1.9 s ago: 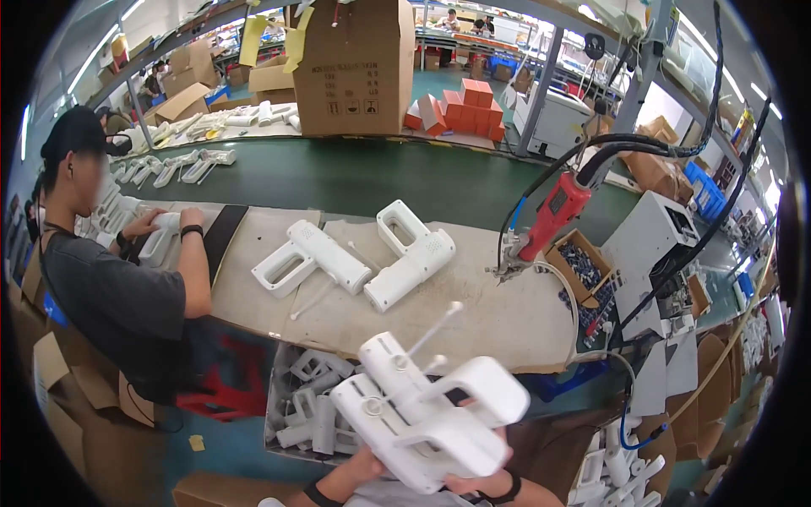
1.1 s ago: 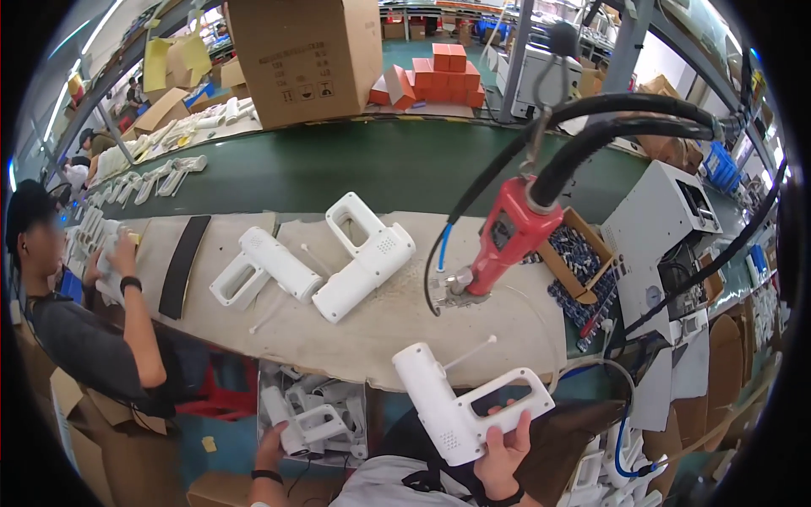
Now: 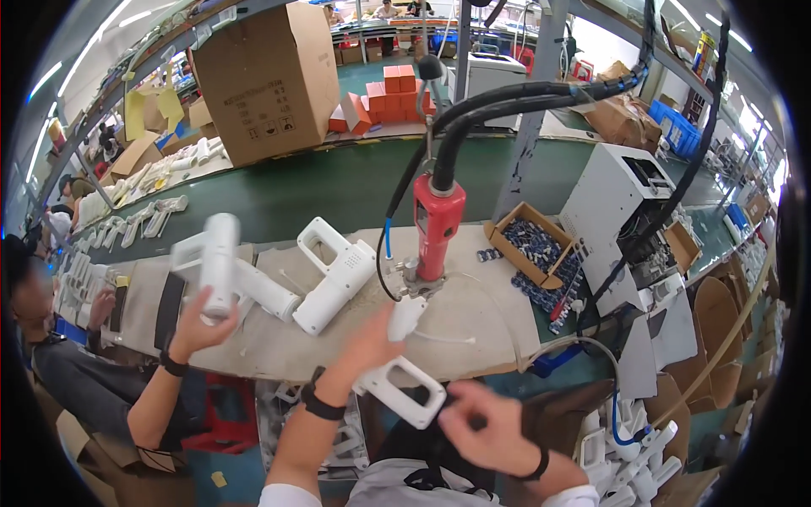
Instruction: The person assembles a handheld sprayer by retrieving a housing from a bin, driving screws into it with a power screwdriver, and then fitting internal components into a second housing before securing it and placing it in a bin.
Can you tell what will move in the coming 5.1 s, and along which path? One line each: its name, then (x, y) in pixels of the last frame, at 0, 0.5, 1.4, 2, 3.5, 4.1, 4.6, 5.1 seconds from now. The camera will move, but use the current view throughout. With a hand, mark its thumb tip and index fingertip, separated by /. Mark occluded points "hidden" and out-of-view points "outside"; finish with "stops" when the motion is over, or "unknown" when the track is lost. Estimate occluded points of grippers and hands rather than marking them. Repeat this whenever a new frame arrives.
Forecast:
red power screwdriver: (436, 228) (498, 219) (542, 243) (508, 223) (480, 203) (445, 218) (474, 237) (462, 198)
white sprayer housing: (395, 355) (376, 328) (386, 324) (389, 320) (422, 325) (426, 326) (431, 320) (432, 313)
left hand: (403, 342)/(387, 298) (426, 325)/(414, 292) (438, 322)/(444, 304) (453, 329)/(430, 303) (435, 347)/(408, 306) (439, 344)/(412, 297) (442, 331)/(423, 291) (426, 332)/(393, 295)
right hand: (440, 416)/(448, 382) (451, 216)/(462, 208) (477, 231)/(481, 230) (467, 216)/(471, 220) (436, 201)/(443, 206) (416, 216)/(423, 222) (439, 231)/(445, 239) (413, 199)/(417, 206)

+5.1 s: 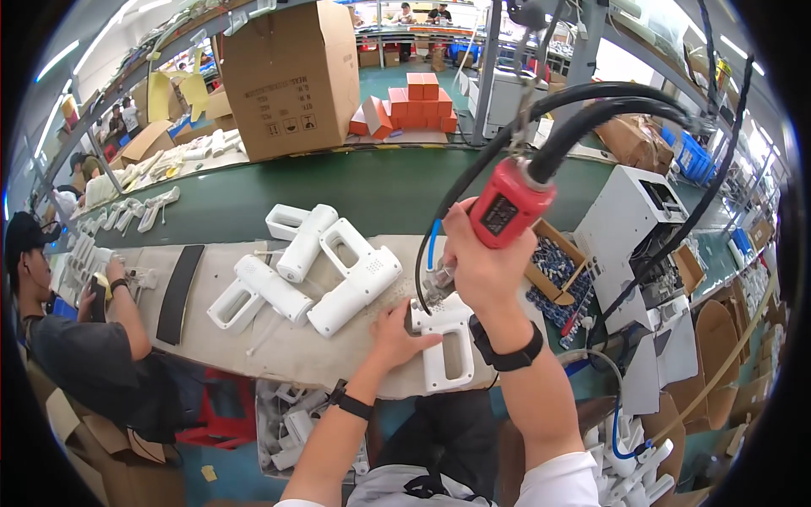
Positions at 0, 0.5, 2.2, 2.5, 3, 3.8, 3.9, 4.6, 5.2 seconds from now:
red power screwdriver: (504, 213) (457, 218) (481, 246) (554, 255) (508, 265) (529, 225) (545, 213) (353, 177) (353, 177)
white sprayer housing: (446, 322) (446, 318) (450, 315) (442, 289) (435, 292) (430, 302) (433, 307) (525, 475) (618, 499)
white sprayer housing: (355, 285) (355, 285) (355, 285) (355, 285) (355, 285) (355, 285) (355, 285) (339, 272) (430, 342)
left hand: (440, 341)/(407, 302) (440, 339)/(412, 304) (449, 339)/(418, 300) (436, 320)/(405, 279) (435, 315)/(405, 280) (423, 320)/(402, 288) (420, 330)/(398, 295) (319, 323)/(308, 282) (409, 391)/(421, 350)
right hand: (451, 209)/(454, 217) (414, 213)/(417, 222) (446, 244)/(451, 247) (506, 254)/(513, 252) (477, 267)/(483, 270) (464, 243)/(471, 242) (474, 237)/(482, 231) (575, 495)/(564, 478) (591, 506)/(570, 505)

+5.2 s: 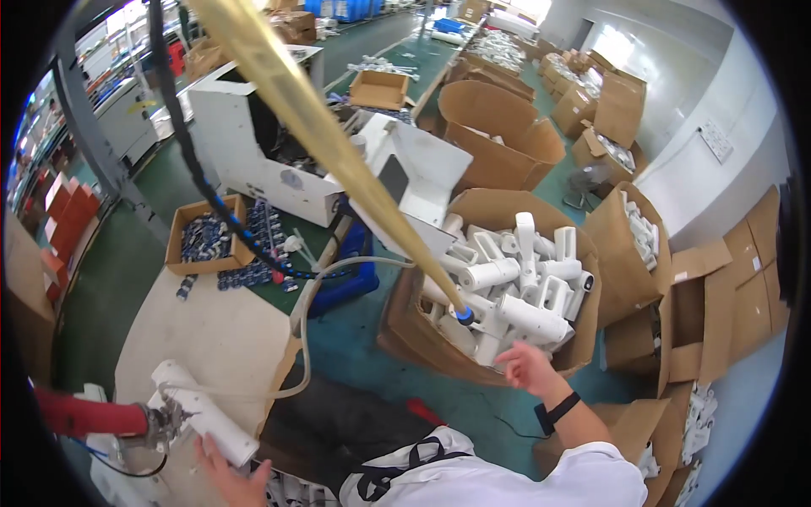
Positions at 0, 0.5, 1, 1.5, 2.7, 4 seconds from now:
red power screwdriver: (89, 417) (89, 417) (131, 247) (137, 258) (139, 263) (145, 288)
white sprayer housing: (205, 416) (200, 406) (185, 403) (186, 417) stops
left hand: (249, 459)/(208, 430) (249, 428)/(234, 396) (226, 382)/(196, 358) (216, 359)/(198, 348) (225, 381)/(182, 358) (218, 423)/(175, 399)
right hand: (518, 348)/(498, 363) (87, 378)/(76, 302) (84, 309)/(89, 291) (82, 322)/(89, 315) (90, 314)/(100, 307) (105, 336)/(113, 330)

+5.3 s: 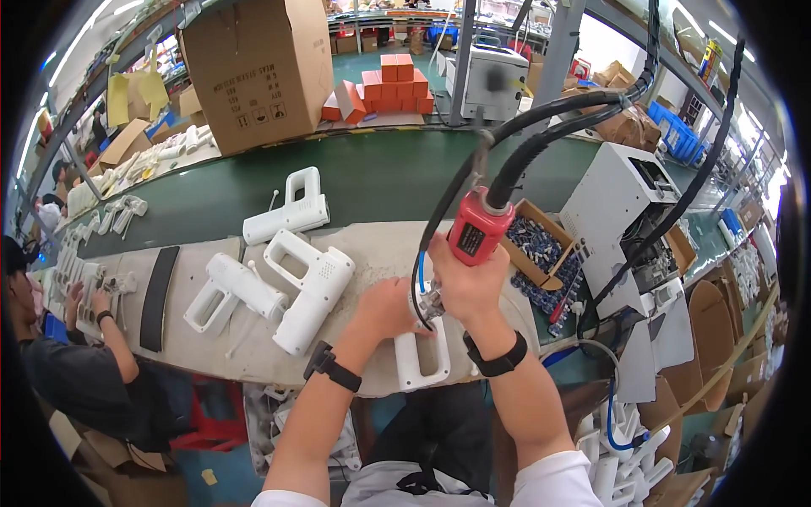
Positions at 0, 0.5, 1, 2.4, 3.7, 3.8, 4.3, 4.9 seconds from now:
red power screwdriver: (476, 233) (475, 192) (441, 182) (482, 211) (480, 251) (483, 248) (469, 228) (499, 197)
white sprayer housing: (421, 319) (419, 316) (419, 312) (422, 315) (406, 280) (403, 281) (385, 291) (370, 330)
left hand: (429, 335)/(408, 292) (415, 332)/(386, 290) (419, 331)/(385, 302) (418, 335)/(387, 290) (408, 313)/(374, 275) (407, 313)/(375, 275) (391, 311)/(372, 274) (354, 375)/(319, 326)
right hand: (430, 233)/(437, 244) (407, 194)/(413, 200) (375, 183)/(385, 196) (390, 223)/(395, 224) (437, 256)/(447, 260) (437, 257)/(446, 261) (386, 263)/(388, 266) (481, 271)/(515, 232)

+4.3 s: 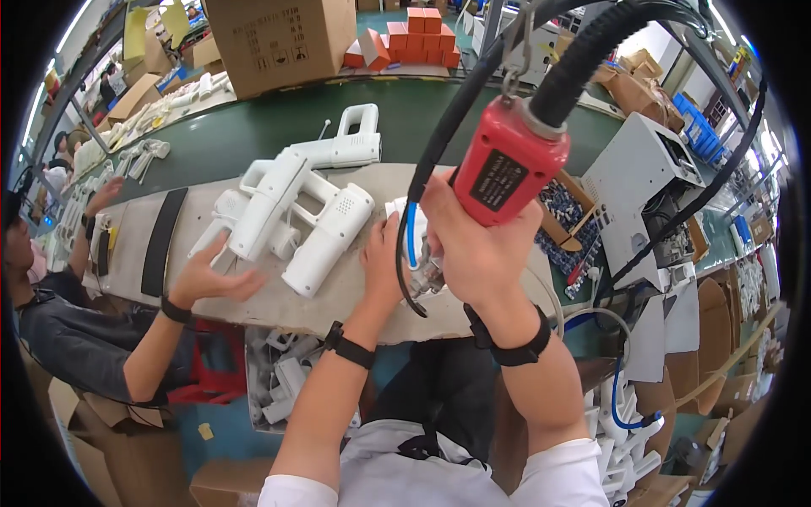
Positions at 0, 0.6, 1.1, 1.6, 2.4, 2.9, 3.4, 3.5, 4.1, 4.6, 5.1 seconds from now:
red power screwdriver: (503, 171) (536, 142) (432, 108) (432, 108) (587, 169) (663, 204) (597, 184) (593, 181) (623, 192) (563, 195) (539, 125)
white sprayer housing: (405, 234) (389, 272) (502, 402) (631, 467) hidden hidden hidden hidden hidden hidden hidden
white sprayer housing: (269, 203) (269, 203) (269, 203) (249, 240) (344, 281) (419, 275) (395, 287) (396, 289) (399, 273) (407, 277) (428, 284)
left hand: (410, 256)/(394, 216) (368, 321)/(334, 266) (315, 351)/(291, 283) (236, 254)/(215, 216) (342, 361)/(324, 327) (482, 319)/(497, 277) (487, 295)/(469, 256) (486, 293)/(468, 264) (481, 282)/(467, 251) (433, 302)/(420, 249) (442, 303)/(424, 248)
right hand: (429, 181)/(429, 187) (528, 201)/(563, 167) (543, 438)/(527, 414) (615, 484)/(598, 478) (542, 182)/(565, 145) (620, 191)/(624, 185) (560, 165)/(563, 167) (552, 163)/(555, 166) (577, 172)/(581, 176) (533, 183)/(536, 191) (475, 122)/(485, 132)

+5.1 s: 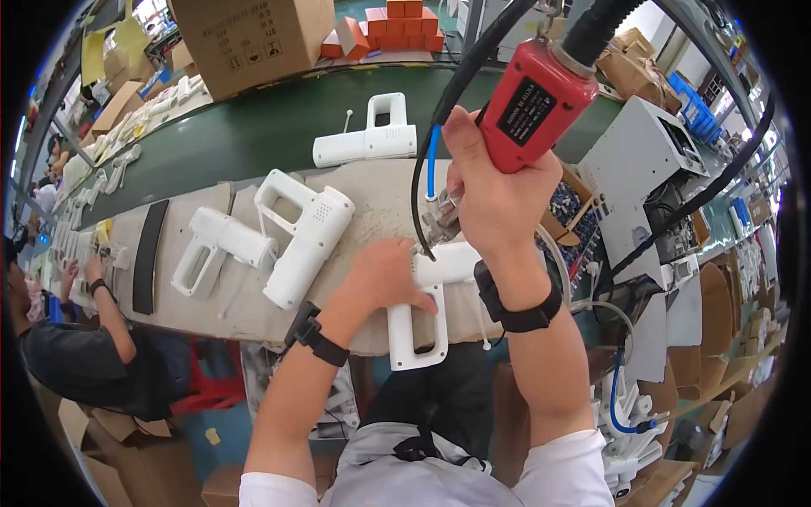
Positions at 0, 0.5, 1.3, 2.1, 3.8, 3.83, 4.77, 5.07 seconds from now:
red power screwdriver: (530, 114) (581, 125) (561, 100) (451, 86) (448, 155) (446, 155) (512, 185) (547, 168)
white sprayer housing: (421, 276) (428, 264) (427, 263) (431, 262) (431, 261) (432, 259) (413, 214) (402, 215)
left hand: (430, 307)/(409, 248) (439, 294)/(411, 243) (419, 293)/(387, 239) (425, 289)/(386, 254) (428, 291)/(393, 237) (429, 291)/(394, 237) (416, 255)/(377, 209) (418, 257)/(377, 211)
right hand: (448, 117)/(462, 127) (472, 123)/(480, 129) (433, 102)/(443, 112) (362, 99)/(380, 121) (375, 166)/(390, 167) (371, 172)/(386, 172) (450, 190)/(459, 189) (409, 190)/(426, 184)

